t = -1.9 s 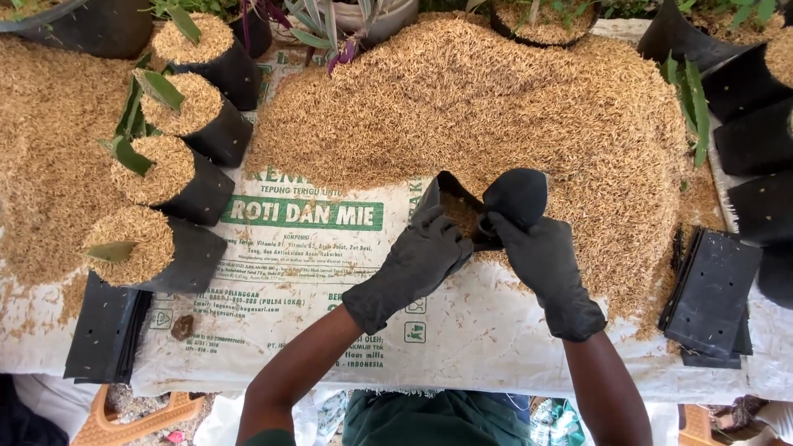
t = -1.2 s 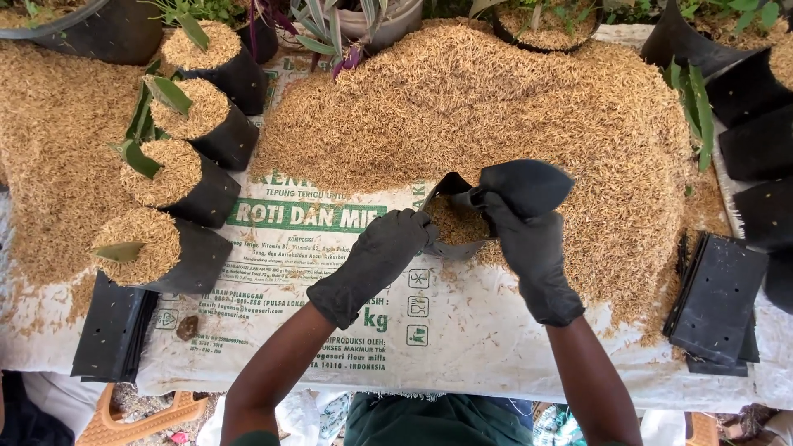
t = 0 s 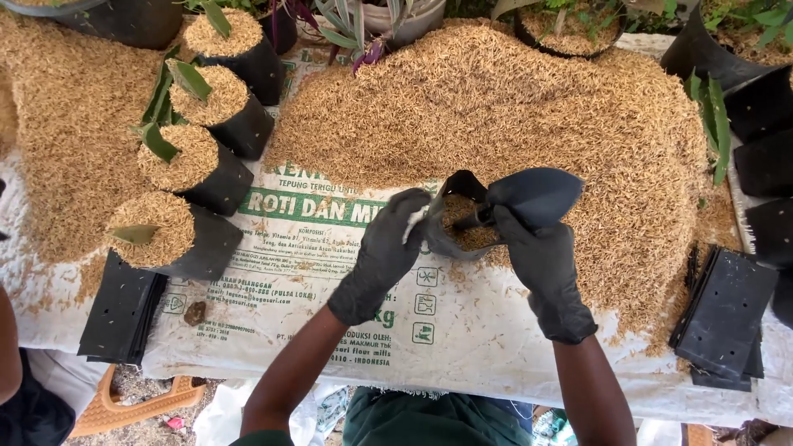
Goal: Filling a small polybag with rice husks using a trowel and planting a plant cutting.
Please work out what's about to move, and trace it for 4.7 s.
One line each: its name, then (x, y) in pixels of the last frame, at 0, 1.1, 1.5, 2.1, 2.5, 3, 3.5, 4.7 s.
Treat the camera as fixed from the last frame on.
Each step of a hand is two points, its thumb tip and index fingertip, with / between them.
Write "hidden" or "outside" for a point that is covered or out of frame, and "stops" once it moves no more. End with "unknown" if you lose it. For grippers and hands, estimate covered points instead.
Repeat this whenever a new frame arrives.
black garden trowel: (518, 202) (523, 190) (523, 187) (533, 190) (538, 189) (542, 193) (515, 194) (543, 186)
left hand: (428, 228)/(435, 204) (421, 220)/(425, 204) (439, 218)/(447, 185) (446, 211)/(451, 190) (450, 210)/(451, 196) (462, 203)/(461, 193) (449, 197)/(445, 193) (454, 255)/(467, 221)
right hand: (490, 214)/(501, 212) (497, 199)/(505, 199) (495, 196)/(504, 196) (504, 194)/(511, 190) (512, 191)/(518, 193) (511, 196)/(518, 197) (490, 204)/(496, 204) (514, 197)/(520, 200)

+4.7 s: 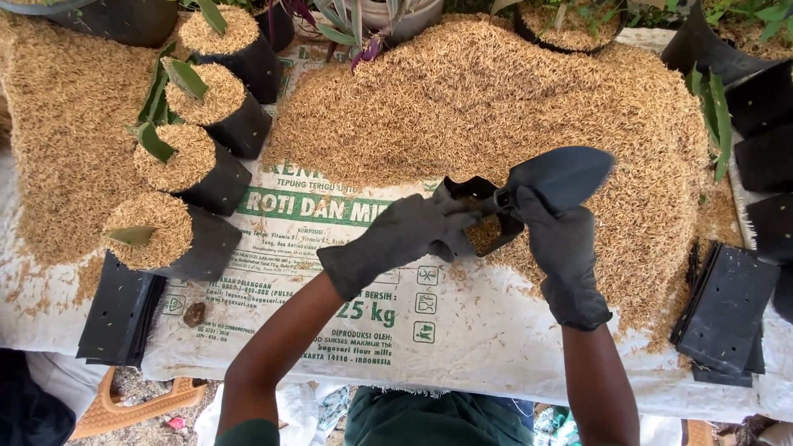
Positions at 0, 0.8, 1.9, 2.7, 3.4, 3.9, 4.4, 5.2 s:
black garden trowel: (543, 185) (511, 187) (488, 199) (499, 206) (519, 206) (524, 200) (534, 198) (543, 184)
small black polybag: (478, 219) (461, 216) (451, 213) (458, 211) (464, 209) (465, 205) (466, 204) (477, 209)
left hand: (454, 255)/(467, 221) (425, 229)/(431, 211) (448, 231)/(441, 224) (451, 228)/(449, 220) (449, 251)/(458, 231) (438, 212)/(457, 221) (460, 234)/(476, 223) (485, 264)/(472, 245)
right hand: (513, 196)/(519, 200) (486, 201)/(492, 204) (467, 218)/(470, 224) (476, 221)/(482, 223) (495, 222)/(500, 222) (507, 221)/(513, 226) (516, 220)/(519, 225) (522, 193)/(523, 202)

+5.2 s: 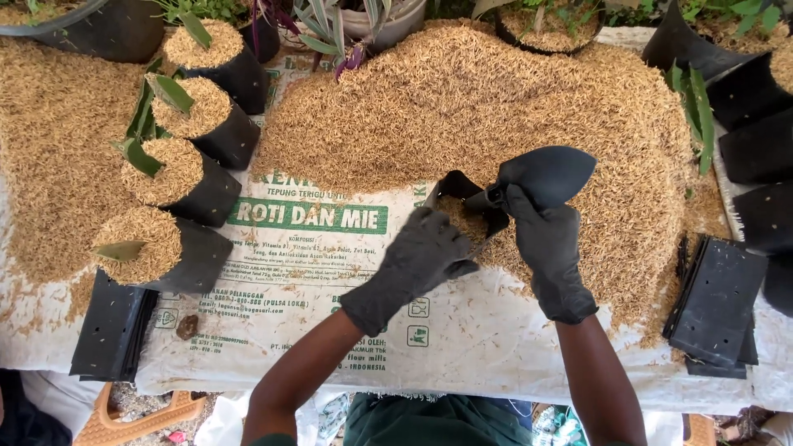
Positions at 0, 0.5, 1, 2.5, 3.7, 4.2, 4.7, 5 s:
black garden trowel: (528, 183) (517, 182) (499, 198) (505, 186) (553, 200) (615, 243) (568, 303) (567, 273)
left hand: (475, 265)/(461, 246) (449, 244)/(439, 235) (459, 247)/(445, 236) (432, 235)/(432, 226) (462, 245)/(465, 219) (443, 227)/(446, 224) (471, 252)/(473, 247) (470, 256)/(462, 228)
right hand: (508, 193)/(510, 202) (496, 195)/(500, 201) (486, 208)/(489, 215) (490, 200)/(494, 201) (567, 198)/(566, 195) (605, 291)/(595, 272) (588, 328)/(580, 334) (582, 278)/(590, 280)

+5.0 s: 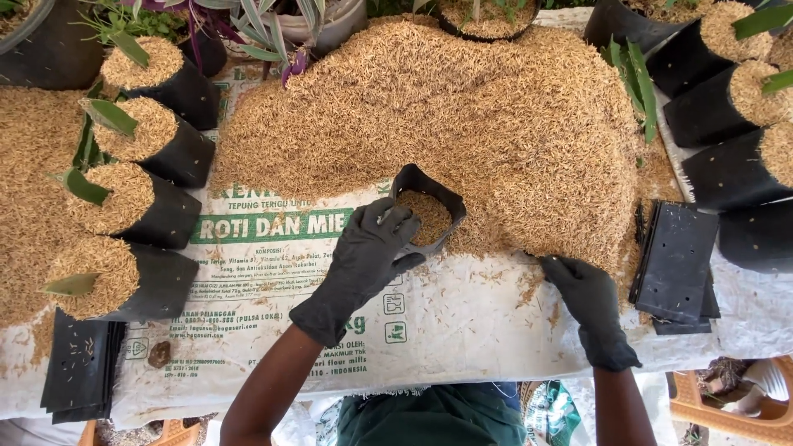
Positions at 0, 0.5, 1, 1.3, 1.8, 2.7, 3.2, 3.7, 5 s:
black garden trowel: (530, 255) (560, 248) (546, 233) (518, 223) (458, 215) (512, 195) (497, 150) (458, 185) (470, 179)
left hand: (429, 249)/(418, 223) (405, 235)/(403, 221) (376, 235)/(396, 224) (396, 231)/(394, 215) (397, 233)/(393, 213) (398, 231)/(391, 210) (398, 235)/(397, 225) (390, 233)/(388, 216) (405, 236)/(399, 226)
right hand: (544, 258)/(552, 260) (560, 263)/(572, 256) (562, 259)/(570, 242) (543, 248)/(548, 226) (483, 235)/(484, 215) (542, 231)/(526, 211) (437, 192)/(447, 170) (417, 195)/(437, 173) (444, 191)/(459, 181)

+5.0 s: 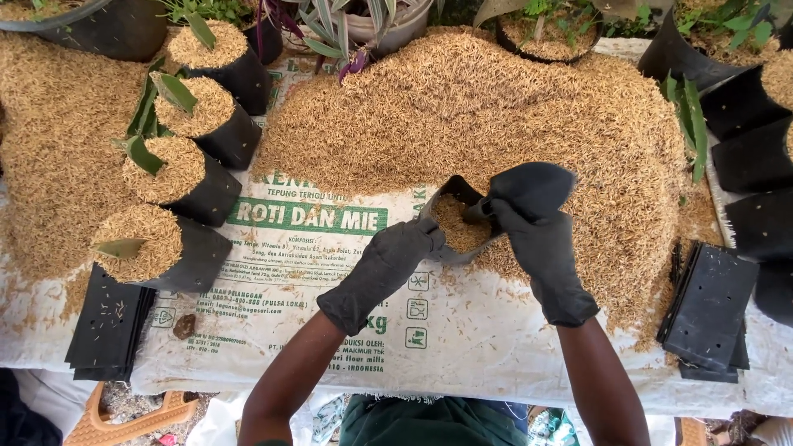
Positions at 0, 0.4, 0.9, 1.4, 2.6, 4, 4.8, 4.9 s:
black garden trowel: (520, 196) (494, 192) (496, 209) (520, 207) (522, 201) (493, 199) (513, 202) (552, 202)
left hand: (440, 243)/(436, 232) (440, 238)/(439, 226) (432, 233)/(430, 225) (440, 238)/(429, 227) (425, 232)/(445, 213) (446, 240)/(432, 235) (433, 242)/(433, 240) (431, 242)/(431, 239)
right hand: (492, 204)/(508, 196) (469, 202)/(485, 192) (459, 223)/(474, 215) (487, 224)/(500, 215) (504, 214)/(512, 211) (468, 209)/(477, 205) (482, 212)/(494, 202) (517, 201)/(528, 189)

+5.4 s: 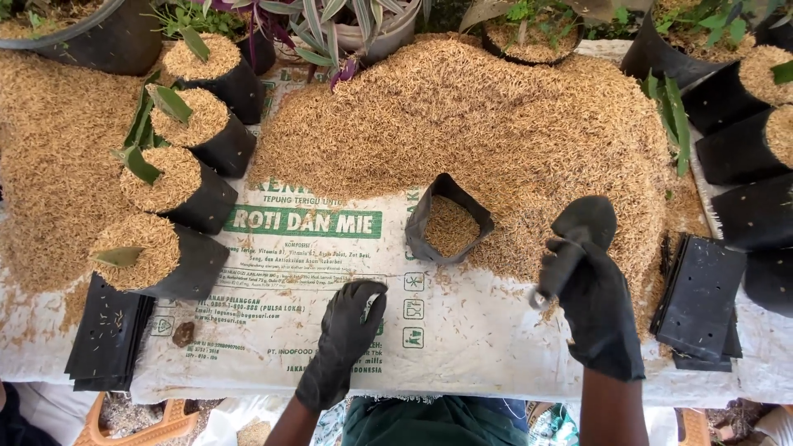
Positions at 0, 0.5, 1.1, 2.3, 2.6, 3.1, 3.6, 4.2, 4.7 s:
black garden trowel: (576, 242) (533, 304) (549, 251) (567, 261) (567, 261) (567, 261) (567, 261) hidden hidden
small black polybag: (447, 222) (447, 222) (447, 222) (447, 222) (447, 222) (447, 222) (447, 222) (441, 223) (448, 243)
long green plant cutting: (678, 124) (678, 124) (678, 124) (694, 118) (755, 108) (512, 187) (469, 198) (462, 204) (472, 200)
left hand: (382, 296)/(384, 289) (367, 324)/(366, 313) (372, 323)/(368, 308) (369, 320)/(364, 307) (370, 321)/(365, 309) (371, 322)/(367, 308) (370, 316)/(371, 303) (428, 243)/(420, 210) (480, 208)/(479, 178)
right hand: (585, 243)/(565, 238) (558, 337)/(547, 306) (545, 274)/(557, 261) (717, 153)/(726, 140) outside (556, 176)/(550, 165) (452, 202)/(450, 194) (447, 212)/(452, 204) (460, 214)/(463, 213)

